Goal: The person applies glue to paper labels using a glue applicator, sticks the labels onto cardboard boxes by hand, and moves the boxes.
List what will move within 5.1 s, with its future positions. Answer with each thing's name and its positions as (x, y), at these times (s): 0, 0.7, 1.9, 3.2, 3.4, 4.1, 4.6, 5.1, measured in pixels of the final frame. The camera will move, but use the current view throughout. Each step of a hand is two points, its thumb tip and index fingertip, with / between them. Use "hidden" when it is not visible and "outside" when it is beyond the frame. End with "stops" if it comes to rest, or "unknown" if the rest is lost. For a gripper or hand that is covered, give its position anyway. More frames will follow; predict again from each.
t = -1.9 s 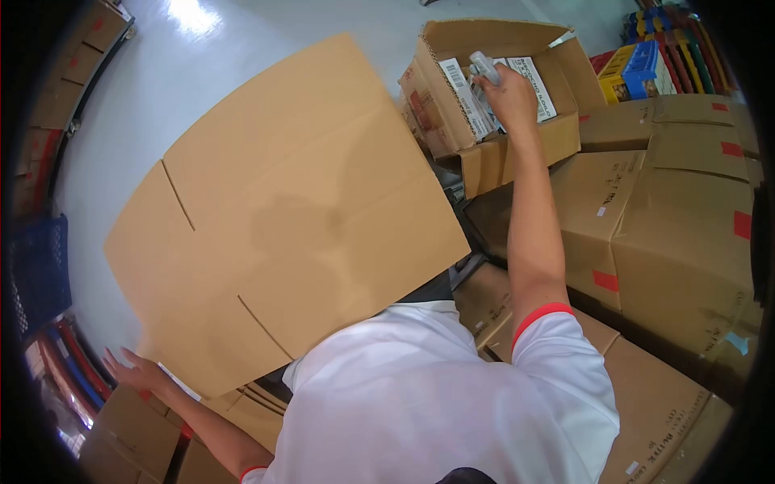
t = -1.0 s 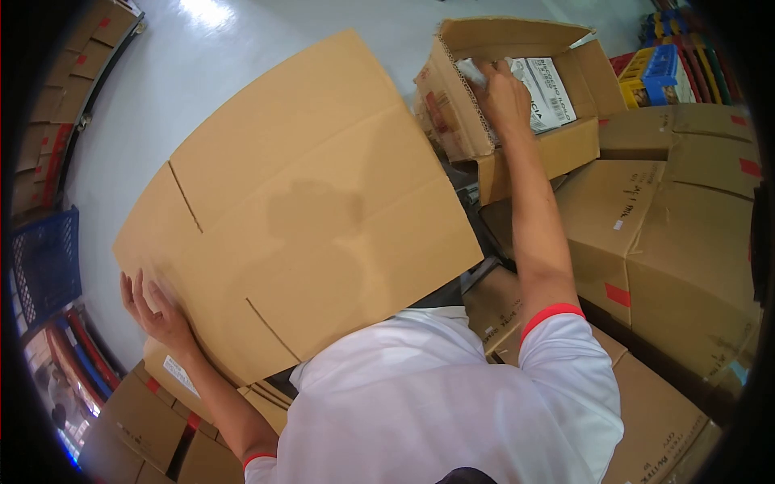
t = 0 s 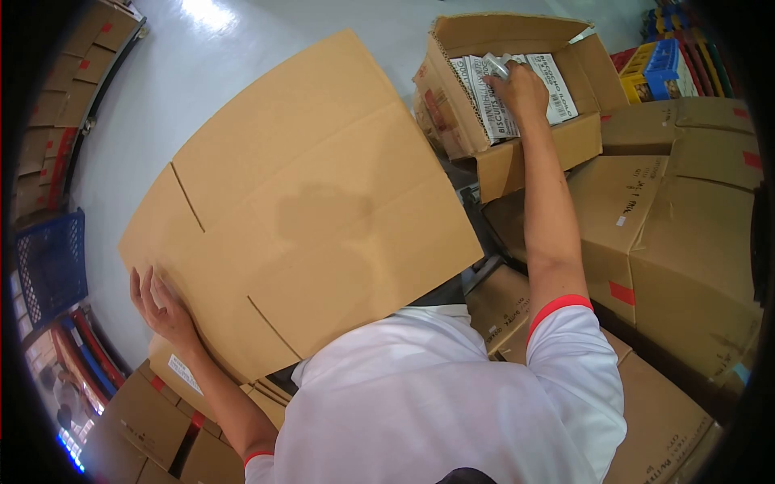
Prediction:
clear glue applicator tube: (498, 68) (513, 57) (471, 75) (467, 78) (480, 70) (357, 257) (292, 148) (287, 163)
white printed biscuit label: (490, 97) (490, 97) hidden (468, 93) (475, 98) (316, 187) (293, 213) (311, 202)
right hand: (485, 79)/(508, 75) (499, 74)/(511, 64) (489, 82)/(466, 51) (482, 88)/(469, 68) (478, 76)/(481, 68) (333, 241)/(327, 223) (305, 115)/(276, 140) (272, 178)/(272, 158)

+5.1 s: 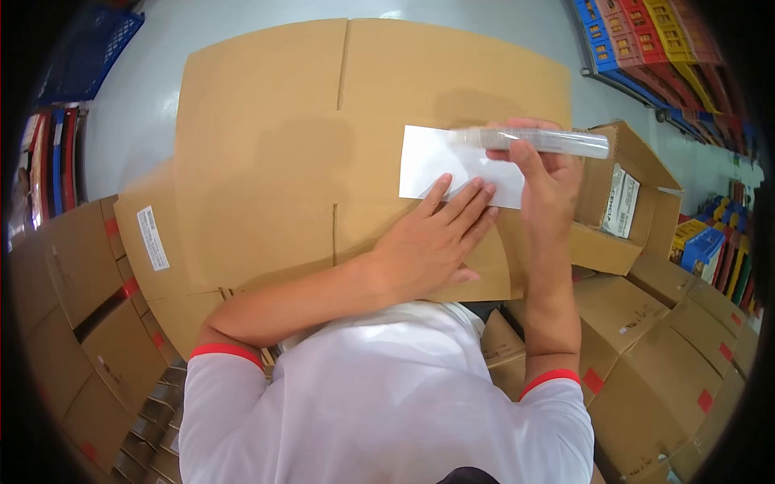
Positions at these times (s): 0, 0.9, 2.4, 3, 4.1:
clear glue applicator tube: (530, 140) (450, 108) (592, 164) (583, 199) (567, 207)
white printed biscuit label: (463, 167) (444, 160) (466, 169) stops
left hand: (474, 273)/(490, 209) (472, 260)/(481, 212) (477, 259)/(506, 208) (445, 207)/(458, 185) (434, 169)/(442, 153)
right hand: (511, 138)/(511, 121) (415, 128)/(425, 121) (575, 158)/(577, 152) (554, 197)/(559, 191) (540, 204)/(546, 199)

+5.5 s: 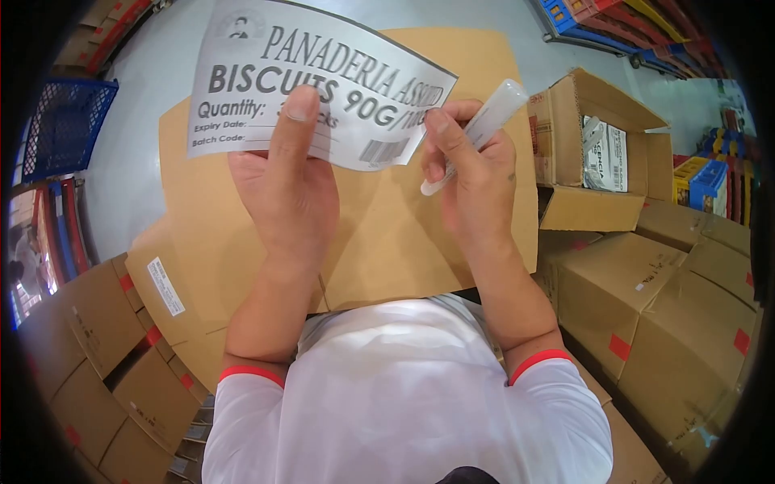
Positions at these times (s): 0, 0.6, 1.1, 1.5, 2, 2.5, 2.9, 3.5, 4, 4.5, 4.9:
clear glue applicator tube: (476, 133) (522, 132) (508, 136) (507, 142) (489, 131) (411, 122) (410, 193) (543, 168) (558, 186) (545, 179) (532, 168)
white printed biscuit label: (317, 92) (434, 152) (432, 155) (430, 156) (434, 157) (158, 265) stops
flattened brown cardboard box: (349, 167) (349, 167) (349, 167) (349, 167) (349, 167) (349, 167) (349, 167) (349, 167) (349, 167) (349, 175) (302, 172)
left hand: (289, 97)/(279, 59) (378, 170)/(362, 168) (378, 168)/(365, 167) (379, 179)/(373, 122) (372, 177)/(369, 130) (345, 159)/(346, 116) (376, 205)/(372, 157) (450, 178)/(435, 106) (443, 244)/(439, 180) (164, 210)/(163, 212) (125, 250)/(129, 244)
right hand: (432, 114)/(430, 118) (499, 140)/(505, 132) (492, 144)/(502, 140) (492, 148)/(509, 118) (491, 153)/(493, 127) (422, 147)/(419, 117) (430, 212)/(426, 181) (542, 161)/(559, 121) (567, 168)/(568, 135) (545, 156)/(536, 132) (540, 147)/(510, 111)

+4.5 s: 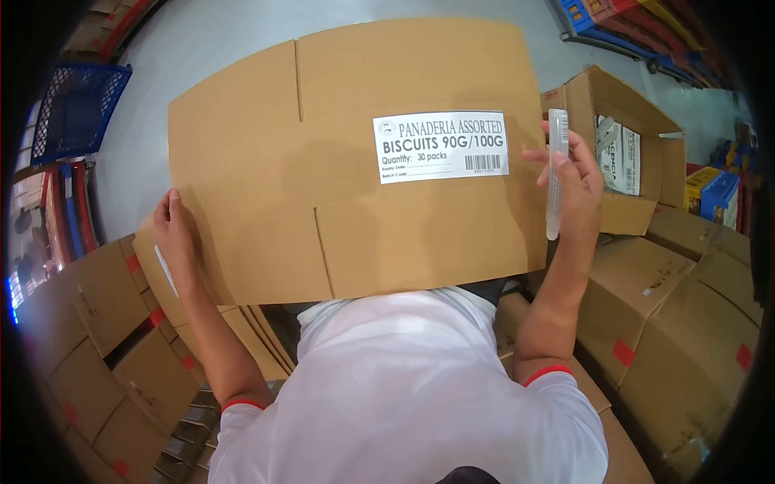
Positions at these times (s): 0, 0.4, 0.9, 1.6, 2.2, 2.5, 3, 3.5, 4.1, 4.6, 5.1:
clear glue applicator tube: (556, 173) (543, 159) (578, 138) (615, 131) (583, 115) (585, 119) (598, 119) (662, 155) (511, 191) (527, 187) (677, 165)
flattened brown cardboard box: (358, 161) (314, 158) (216, 268) (202, 277) (187, 274) (188, 275) (191, 280) (197, 278) stops
white printed biscuit label: hidden hidden hidden (601, 136) (601, 136) (600, 129) (605, 139) (658, 134) (530, 126) (551, 183) (644, 170)
left hand: (173, 189)/(171, 192) (132, 228)/(136, 223) (237, 366)/(235, 371) (152, 310)/(147, 319) (156, 226)/(145, 221) (160, 227)/(154, 222) (140, 233)/(134, 228) (228, 104)/(209, 69) (472, 128)/(478, 138) (485, 147)/(487, 158) (446, 143)/(455, 133)
right hand: (557, 149)/(549, 125) (552, 137)/(523, 101) (593, 105)/(567, 71) (604, 131)/(611, 136) (570, 123)/(594, 119) (571, 131)/(591, 126) (584, 124)/(596, 127) (642, 138)/(644, 132) (507, 154)/(500, 109) (511, 170)/(511, 146) (653, 147)/(654, 145)

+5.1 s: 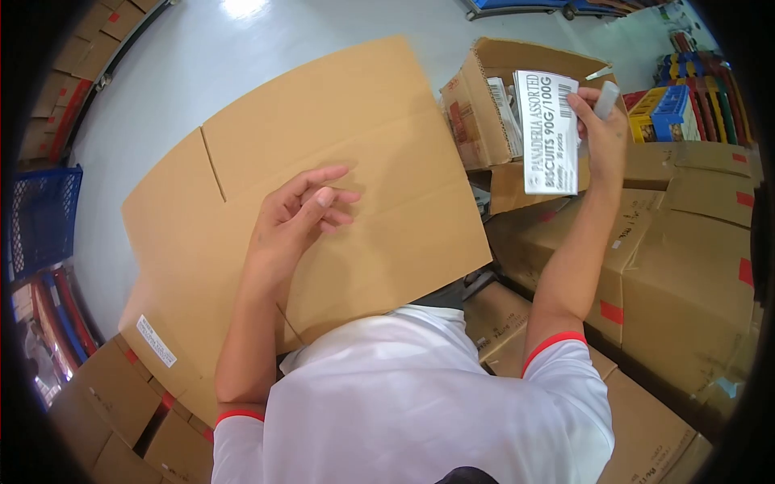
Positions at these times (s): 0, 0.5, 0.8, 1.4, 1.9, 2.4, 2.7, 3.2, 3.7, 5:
clear glue applicator tube: (603, 104) (597, 98) (480, 221) (356, 130) (365, 130) (301, 214) (275, 178) (294, 166) (291, 147) (442, 150)
white printed biscuit label: (547, 132) (535, 101) (322, 197) (271, 221) (263, 215) (261, 217) (245, 230) (244, 229) (247, 225) (279, 209)
left hand: (330, 187)/(343, 171) (330, 184)/(336, 165) (382, 182)/(390, 133) (284, 239)/(308, 229) (380, 251)/(370, 210) (388, 260)/(382, 227) (387, 261)/(374, 214) (389, 251)/(376, 204) (386, 240)/(372, 198) (340, 209)/(335, 184)
right hand: (569, 96)/(571, 93) (563, 88)/(563, 88) (434, 186)/(445, 167) (378, 115)/(345, 111) (355, 129)/(347, 117) (295, 238)/(288, 228) (264, 204)/(266, 190) (280, 198)/(279, 183) (276, 166)/(283, 155) (420, 161)/(423, 152)

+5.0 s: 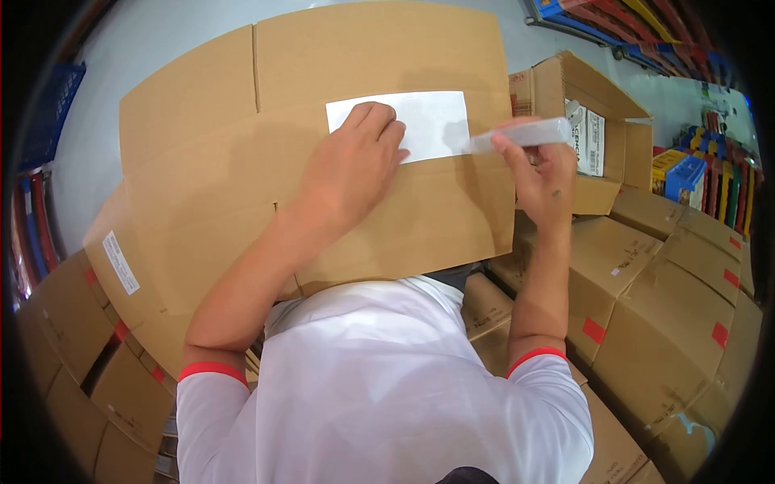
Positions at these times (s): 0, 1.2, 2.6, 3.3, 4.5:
clear glue applicator tube: (521, 136) (431, 135) (460, 135) (528, 115) (508, 113)
white printed biscuit label: (398, 127) (393, 130) (280, 51) (393, 108) (404, 131)
left hand: (396, 156)/(401, 128) (354, 138)/(366, 120) (266, 38)/(245, 18) (337, 111)/(331, 106) (346, 143)/(333, 86)
right hand: (497, 137)/(500, 130) (399, 149)/(406, 134) (417, 117)/(419, 109) (483, 108)/(489, 110) (490, 110)/(507, 103)

